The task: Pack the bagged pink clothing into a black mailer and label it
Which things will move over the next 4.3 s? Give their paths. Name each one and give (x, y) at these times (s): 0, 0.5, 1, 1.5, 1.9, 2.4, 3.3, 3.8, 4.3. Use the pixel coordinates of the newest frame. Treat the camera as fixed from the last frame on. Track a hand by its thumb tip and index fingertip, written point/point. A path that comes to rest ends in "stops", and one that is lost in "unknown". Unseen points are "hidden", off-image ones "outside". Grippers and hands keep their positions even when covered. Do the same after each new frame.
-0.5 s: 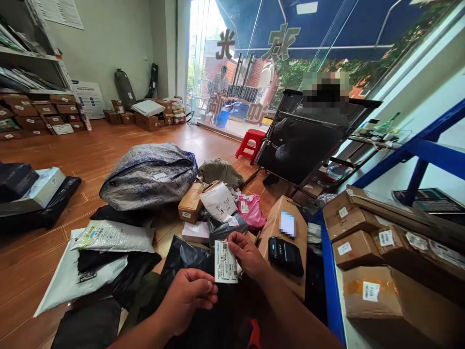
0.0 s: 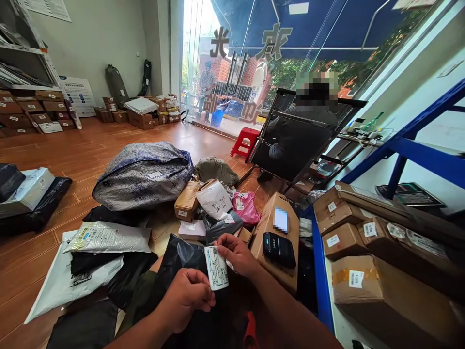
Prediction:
white shipping label: (217, 268) (199, 271) (198, 270) (200, 265) (188, 290) (188, 293) (189, 294) (182, 292) (101, 226)
filled black mailer: (185, 271) (185, 271) (185, 271) (185, 271) (185, 271) (185, 271) (191, 300) (187, 294) (95, 237)
white label backing paper: hidden hidden hidden hidden (187, 239) (183, 229) (127, 255) (135, 310) outside
left hand: (211, 293)/(209, 289) (205, 289)/(203, 290) (185, 287)/(185, 291) (174, 246)/(174, 246) (178, 246)/(179, 245) (171, 213)/(168, 216) (129, 242)/(127, 246) (125, 319)/(139, 296) outside/(23, 330)
right hand: (217, 247)/(218, 248) (208, 292)/(206, 283) (213, 264)/(213, 268) (215, 289)/(213, 288) (194, 329)/(187, 331) (188, 343)/(182, 329) (208, 294)/(216, 268) unknown

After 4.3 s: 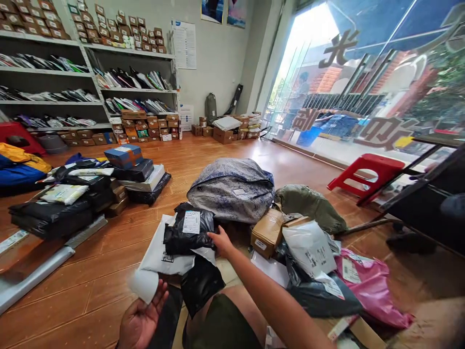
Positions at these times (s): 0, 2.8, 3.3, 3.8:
white shipping label: (192, 222) (204, 216) stops
filled black mailer: (189, 231) (202, 219) stops
smartphone: hidden outside (410, 275) (286, 254)
left hand: (151, 303)/(154, 285) (259, 300)/(260, 299) (287, 292)/(285, 285) (274, 233)/(284, 239)
right hand: (204, 234)/(206, 225) outside (371, 279)/(389, 276) (284, 287)/(289, 263)

